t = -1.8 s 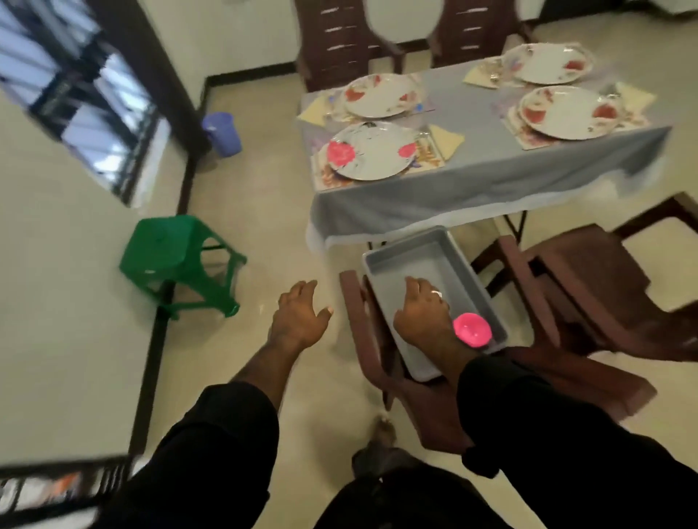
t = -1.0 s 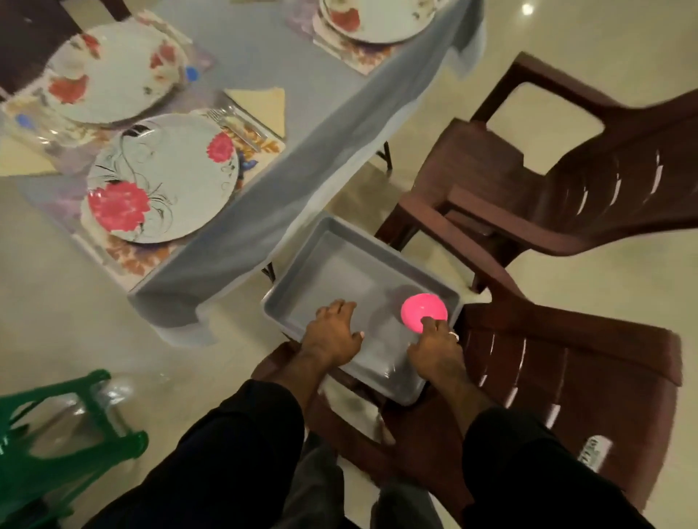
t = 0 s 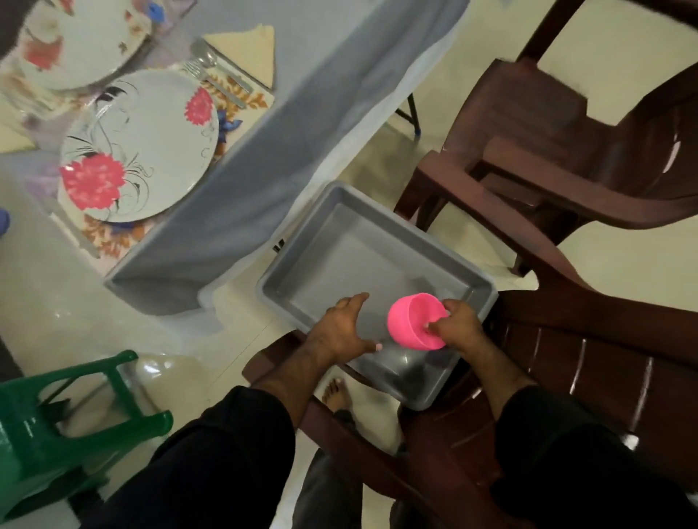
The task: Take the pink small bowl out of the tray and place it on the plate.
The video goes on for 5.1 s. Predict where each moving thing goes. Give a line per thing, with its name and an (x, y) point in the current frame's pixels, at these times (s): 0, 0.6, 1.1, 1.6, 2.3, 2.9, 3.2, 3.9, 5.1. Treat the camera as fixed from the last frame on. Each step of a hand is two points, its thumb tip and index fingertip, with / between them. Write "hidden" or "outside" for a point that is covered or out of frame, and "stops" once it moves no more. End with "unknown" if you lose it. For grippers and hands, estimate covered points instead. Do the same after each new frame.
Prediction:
small pink bowl: (420, 321) (189, 358) outside outside (96, 131) (126, 93) (127, 84) (151, 79) (151, 79)
small pink bowl: (416, 322) (181, 382) outside outside outside outside outside outside outside
small pink bowl: (413, 323) (183, 390) outside outside outside outside outside outside outside
small pink bowl: (410, 324) (186, 403) outside outside outside outside outside outside outside
left hand: (380, 348)/(365, 291) (203, 469)/(154, 336) outside outside outside outside outside outside outside
right hand: (424, 331)/(436, 315) (215, 342)/(238, 323) outside outside (92, 149)/(97, 147) (98, 120)/(131, 59) (117, 110)/(122, 47) (17, 19)/outside outside

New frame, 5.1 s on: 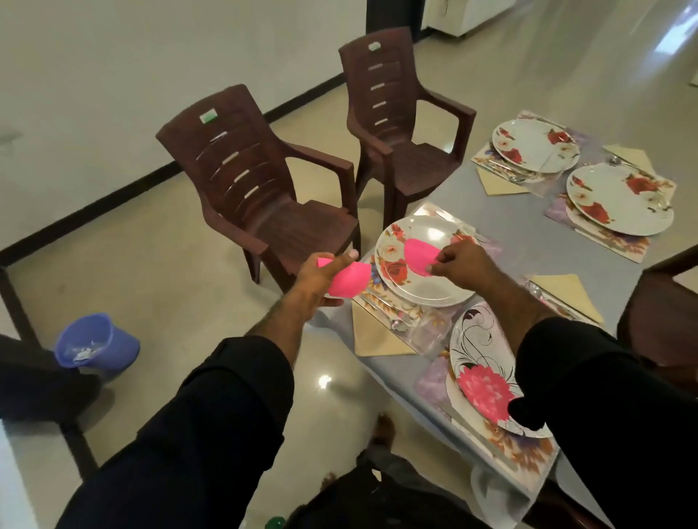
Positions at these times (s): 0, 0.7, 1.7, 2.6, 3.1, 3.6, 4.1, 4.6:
small pink bowl: (422, 257) (425, 226) (381, 229) hidden hidden hidden hidden hidden
small pink bowl: (347, 275) (366, 242) (349, 231) (227, 209) (84, 187) (65, 142) (54, 102) (130, 76)
small pink bowl: (347, 281) (366, 247) (348, 235) (224, 222) (75, 206) (43, 164) (20, 113) (94, 65)
left hand: (355, 252)/(338, 259) (376, 225)/(359, 231) (358, 211)/(347, 221) (215, 189)/(226, 211) (61, 187)/(89, 196) (45, 156)/(49, 165) (15, 103)/(22, 116) (91, 60)/(100, 67)
right hand: (428, 269)/(435, 268) (418, 291)/(430, 256) (407, 301)/(415, 257) (253, 229)/(241, 224) (113, 204)/(112, 195) (82, 145)/(82, 143) (64, 102)/(69, 104) (136, 79)/(138, 80)

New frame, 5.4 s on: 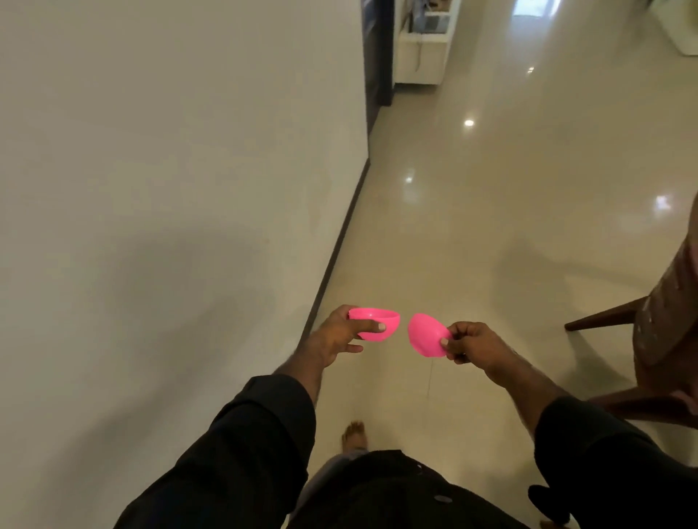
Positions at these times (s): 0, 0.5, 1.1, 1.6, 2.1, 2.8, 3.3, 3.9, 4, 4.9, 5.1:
small pink bowl: (429, 335) (504, 233) (608, 147) outside outside outside outside outside outside outside outside
small pink bowl: (375, 324) (465, 206) (572, 120) (685, 93) outside outside outside outside outside outside outside
left hand: (384, 329)/(369, 314) (473, 205)/(459, 203) (583, 114)/(565, 123) (695, 87)/(682, 97) outside outside outside outside outside outside outside
right hand: (444, 346)/(447, 346) (513, 242)/(515, 243) (613, 153)/(615, 154) outside outside outside outside outside outside outside outside

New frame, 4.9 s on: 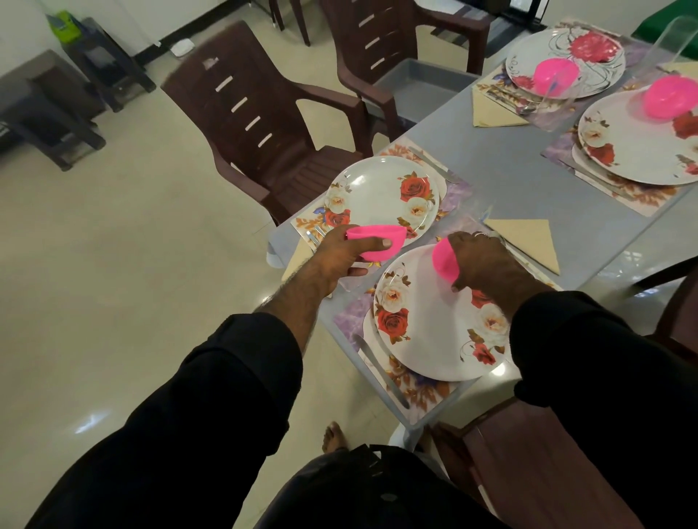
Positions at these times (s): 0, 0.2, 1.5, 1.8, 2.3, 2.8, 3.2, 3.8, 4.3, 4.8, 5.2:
small pink bowl: (377, 242) (373, 241) (334, 201) (372, 222) (372, 234) (363, 229) stops
left hand: (387, 242)/(367, 231) (382, 243)/(364, 230) (235, 180)/(243, 188) (282, 175)/(283, 181) (331, 145)/(333, 156) (326, 154)/(328, 164) (328, 150)/(332, 159) (326, 150)/(331, 158) (324, 177)/(325, 182) (298, 238)/(299, 240) (292, 254)/(292, 254)
right hand: (453, 294)/(456, 241) (449, 296)/(457, 239) (315, 198)/(343, 197) (355, 223)/(380, 227) (350, 235)/(383, 226) (331, 229)/(371, 200) (325, 223)/(365, 193) (319, 221)/(366, 194) (344, 209)/(377, 201) (318, 281)/(323, 292) (299, 297)/(307, 292)

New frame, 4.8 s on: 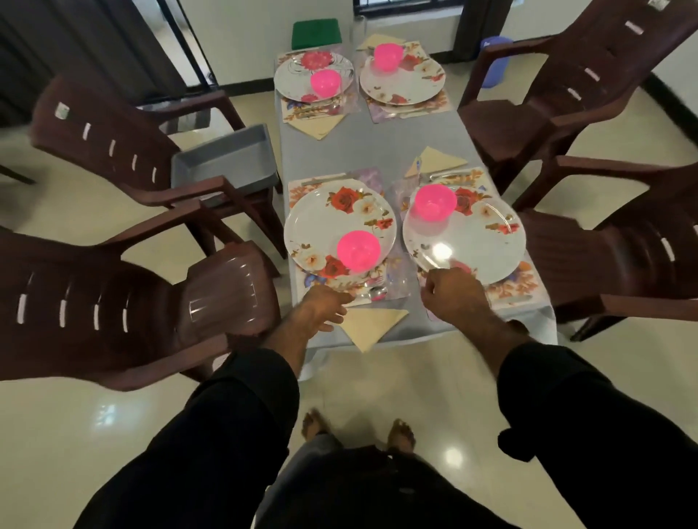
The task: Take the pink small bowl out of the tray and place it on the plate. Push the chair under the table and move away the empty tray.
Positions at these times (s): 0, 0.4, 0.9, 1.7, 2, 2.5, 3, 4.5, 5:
left hand: (355, 294)/(348, 301) (352, 319)/(344, 325) (349, 321)/(344, 325) (341, 317)/(330, 318) (345, 319)/(338, 321) (332, 324)/(325, 327) (202, 372)/(202, 375) (11, 217)/(7, 217) (20, 267)/(15, 266)
right hand: (425, 288)/(432, 292) (407, 330)/(399, 325) (406, 327)/(400, 313) (405, 348)/(381, 325) (409, 347)/(392, 331) (399, 337)/(390, 319) (287, 364)/(287, 350) (44, 250)/(76, 254) outside/(14, 338)

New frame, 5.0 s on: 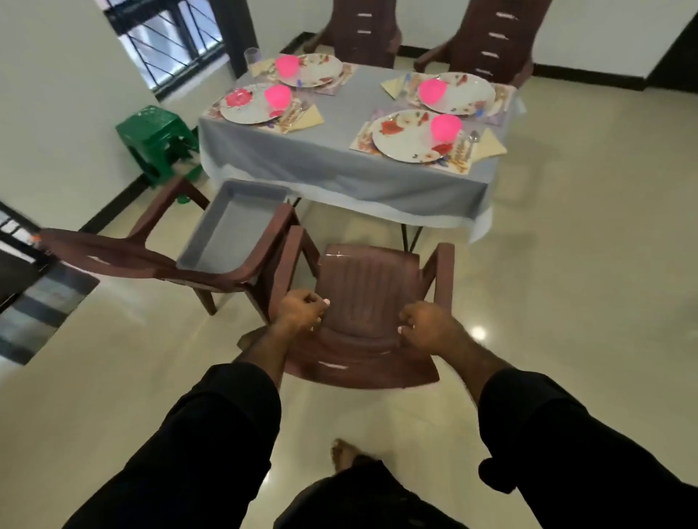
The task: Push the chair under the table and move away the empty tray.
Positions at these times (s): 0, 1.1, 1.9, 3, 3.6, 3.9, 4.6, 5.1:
brown plastic armchair: (363, 322) (356, 288) (365, 276) (372, 281) (374, 272) (372, 274) (385, 271) (385, 271)
left hand: (327, 303)/(321, 310) (287, 311)/(288, 309) (295, 287)/(299, 285) (303, 296)/(305, 292) (308, 287)/(311, 285) (306, 290)/(310, 288) (200, 282)/(213, 251) (25, 299)/(34, 258)
right hand: (399, 328)/(405, 323) (357, 332)/(359, 324) (365, 314)/(368, 306) (377, 320)/(376, 311) (382, 304)/(380, 300) (382, 312)/(380, 307) (254, 285)/(281, 254) (75, 297)/(111, 261)

